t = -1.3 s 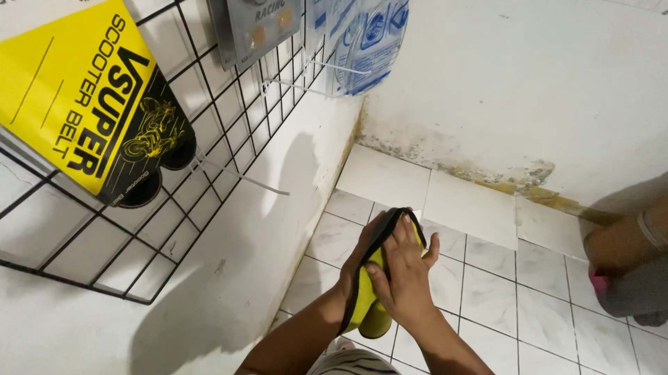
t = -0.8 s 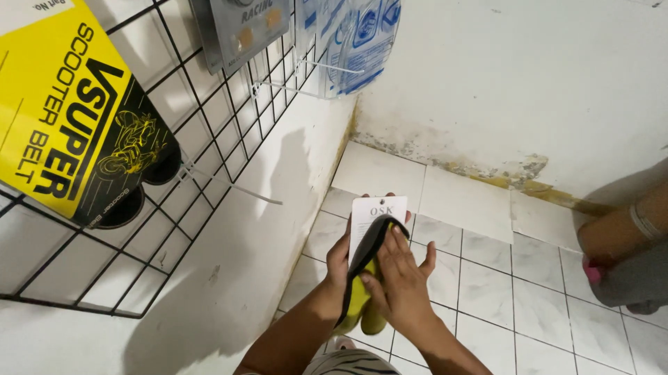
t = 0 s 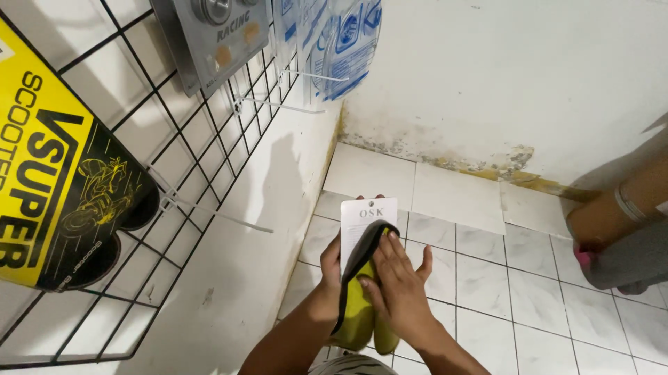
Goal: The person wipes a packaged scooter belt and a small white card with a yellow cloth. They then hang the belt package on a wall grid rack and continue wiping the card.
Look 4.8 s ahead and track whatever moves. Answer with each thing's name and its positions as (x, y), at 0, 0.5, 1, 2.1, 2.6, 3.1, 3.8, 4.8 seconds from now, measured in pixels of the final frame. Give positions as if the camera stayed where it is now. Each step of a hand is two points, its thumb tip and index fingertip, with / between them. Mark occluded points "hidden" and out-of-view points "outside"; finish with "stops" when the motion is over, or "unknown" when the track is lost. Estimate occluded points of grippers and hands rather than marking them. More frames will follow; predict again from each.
yellow cloth with black trim: (362, 290) (369, 273) (375, 273) (372, 283) (371, 285) (371, 285) (360, 286) (367, 284)
small white OSK card: (361, 227) (359, 233) (362, 233) (367, 227) (377, 230) (393, 232) (376, 230) (391, 232)
left hand: (363, 242)/(376, 211) (361, 250)/(378, 219) (349, 238)/(375, 214) (363, 250)/(393, 242) (356, 235)/(383, 204) (366, 247)/(389, 218) (356, 229)/(371, 199) (372, 232)/(391, 205)
right hand: (364, 280)/(375, 243) (373, 269)/(385, 234) (378, 260)/(393, 223) (371, 275)/(385, 238) (361, 293)/(362, 261) (367, 286)/(367, 257) (356, 301)/(349, 272) (356, 294)/(363, 261)

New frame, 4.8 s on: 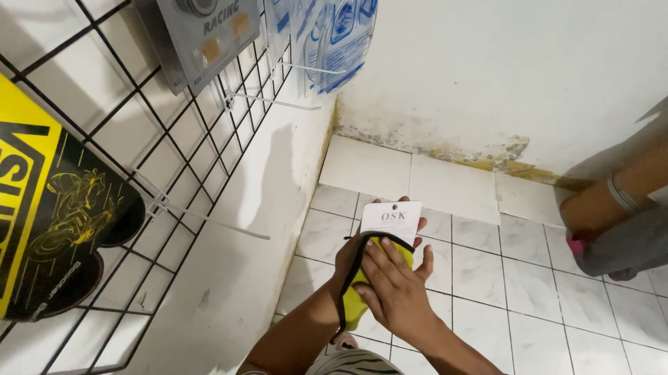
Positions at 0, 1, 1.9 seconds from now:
yellow cloth with black trim: (365, 277) (387, 288) (380, 279)
small white OSK card: (389, 224) hidden (373, 234)
left hand: (370, 225)/(388, 196) (378, 250)/(392, 225) (364, 237)/(381, 212)
right hand: (355, 287)/(361, 254) (388, 230)/(384, 231) (402, 221)/(399, 204)

